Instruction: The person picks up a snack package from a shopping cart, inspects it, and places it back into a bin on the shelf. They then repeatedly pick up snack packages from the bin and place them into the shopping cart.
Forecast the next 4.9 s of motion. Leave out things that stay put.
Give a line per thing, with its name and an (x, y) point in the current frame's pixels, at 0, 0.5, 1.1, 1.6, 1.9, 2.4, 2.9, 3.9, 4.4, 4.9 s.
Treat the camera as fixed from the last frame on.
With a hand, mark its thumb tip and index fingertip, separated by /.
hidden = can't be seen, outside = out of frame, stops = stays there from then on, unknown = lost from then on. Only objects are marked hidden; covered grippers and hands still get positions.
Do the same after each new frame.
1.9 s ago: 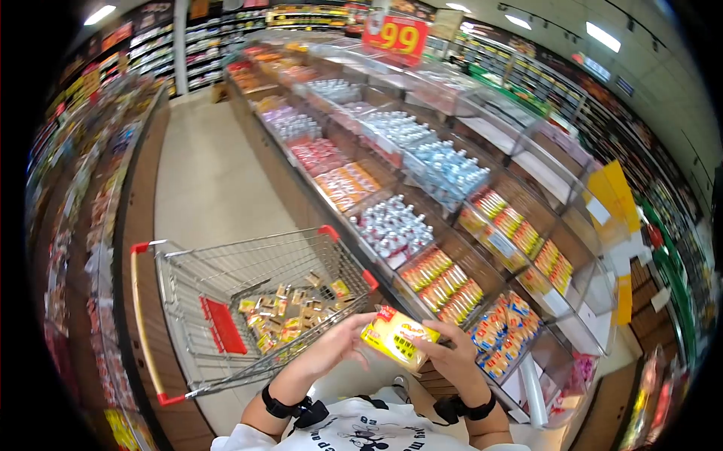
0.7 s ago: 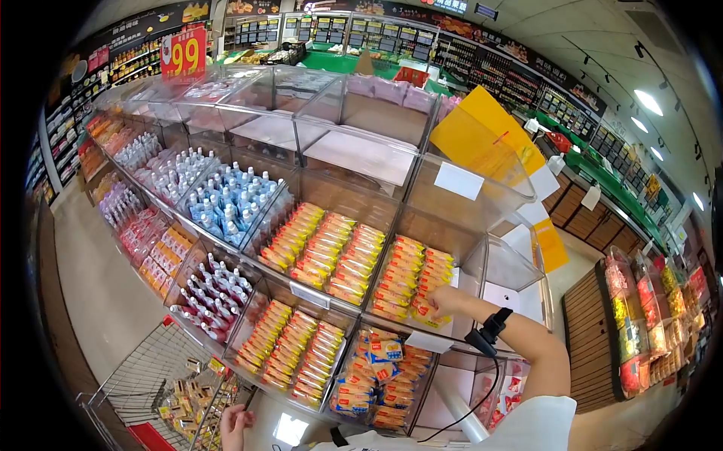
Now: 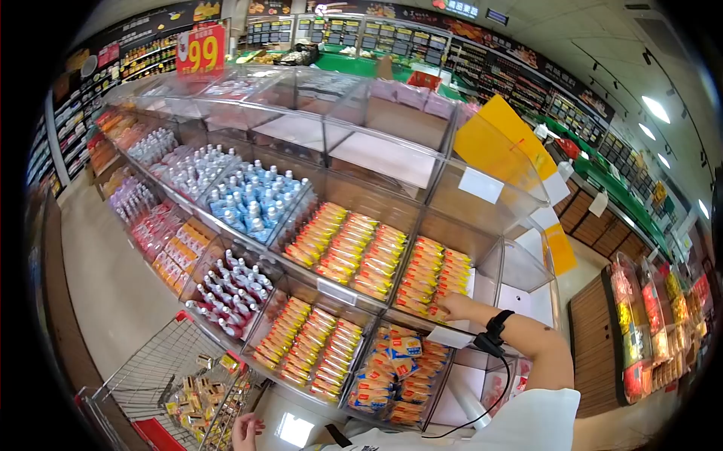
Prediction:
yellow snack package: hidden hidden hidden (197, 385) (202, 386) (145, 386) hidden outside (465, 313) (457, 306)
left hand: (251, 423)/(251, 414) outside outside (181, 448)/(182, 447) (182, 444)/(184, 444) (133, 404)/(136, 403) unknown
right hand: (445, 320)/(442, 309) (364, 335)/(372, 329) (200, 413)/(200, 407) (199, 384)/(201, 382) (204, 388)/(207, 387) (149, 381)/(152, 383) unknown

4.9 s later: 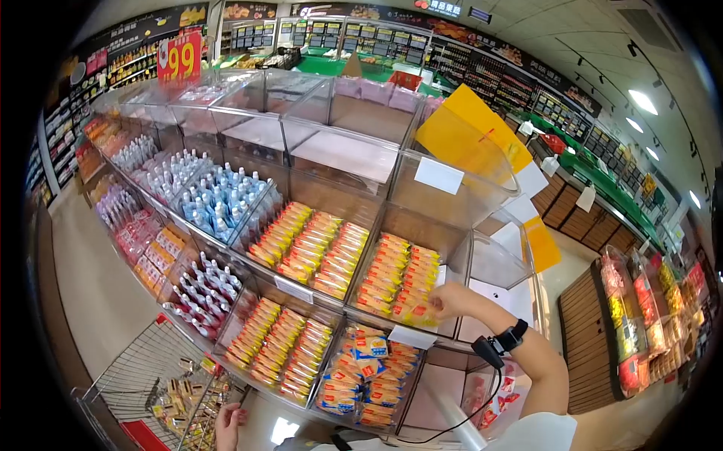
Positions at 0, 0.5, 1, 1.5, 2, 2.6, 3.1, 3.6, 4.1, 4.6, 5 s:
yellow snack package: (417, 304) (404, 310) (400, 313) hidden hidden hidden hidden hidden (409, 320) stops
yellow snack package: hidden hidden hidden (140, 356) (183, 378) (166, 371) (122, 338) (139, 367) outside outside (436, 420)
left hand: (235, 410)/(237, 406) (263, 392)/(266, 388) (214, 385)/(216, 378) unknown
right hand: (437, 314)/(436, 306) (409, 320)/(408, 313) (403, 321)/(411, 313) (173, 375)/(178, 370) (191, 379)/(195, 375) (178, 377)/(173, 367) (135, 355)/(132, 339) (151, 398)/(144, 388) outside outside (435, 422)/(444, 408)

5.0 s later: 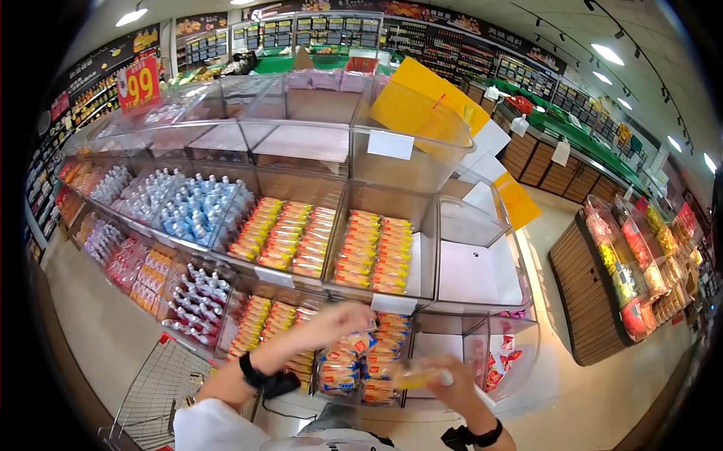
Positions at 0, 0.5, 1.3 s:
yellow snack package: (416, 375) (401, 246) (382, 264)
left hand: (365, 325)/(371, 317) (388, 283)/(397, 276) (372, 280)/(376, 274)
right hand: (422, 381)/(425, 364) (414, 265)/(416, 255) (393, 283)/(391, 279)

